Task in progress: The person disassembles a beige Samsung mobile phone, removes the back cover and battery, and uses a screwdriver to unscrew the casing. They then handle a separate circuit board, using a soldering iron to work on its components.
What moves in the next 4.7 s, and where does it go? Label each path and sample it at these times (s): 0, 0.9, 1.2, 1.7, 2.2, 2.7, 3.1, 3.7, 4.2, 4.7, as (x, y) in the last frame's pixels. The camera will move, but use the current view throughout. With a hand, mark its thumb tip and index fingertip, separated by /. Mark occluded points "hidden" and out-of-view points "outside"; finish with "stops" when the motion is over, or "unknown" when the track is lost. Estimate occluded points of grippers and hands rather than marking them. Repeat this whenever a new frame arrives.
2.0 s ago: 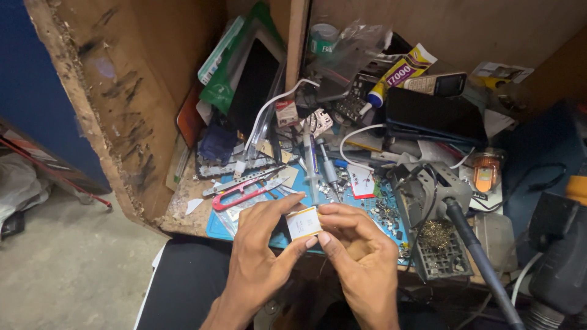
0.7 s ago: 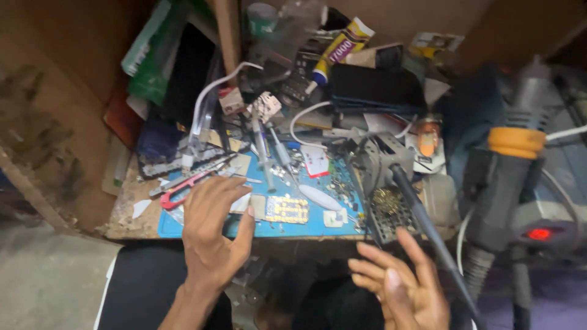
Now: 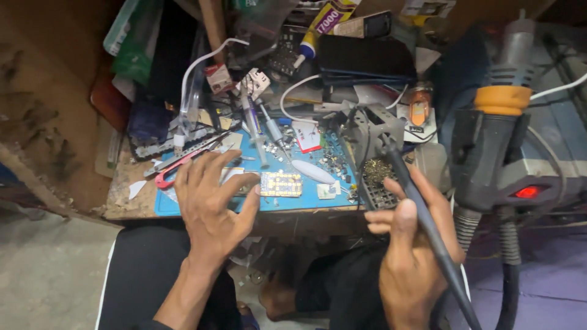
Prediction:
dark grey soldering iron: (425, 216) (369, 204) (356, 208) (351, 214) (350, 217) (352, 217) stops
left hand: (258, 189)/(253, 180) (272, 200)/(262, 174) (274, 203)/(259, 173) (266, 200)/(254, 173) (264, 197)/(253, 178) (265, 198)/(252, 180) (266, 198)/(253, 181) (265, 198)/(252, 180) (266, 197)/(252, 182) (258, 195)/(254, 183)
right hand: (407, 201)/(416, 173) (329, 180)/(337, 165) (320, 189)/(325, 180) (315, 196)/(320, 198) (311, 198)/(315, 198) (312, 199)/(316, 199) (313, 199)/(317, 201) (315, 202)/(318, 202) stops

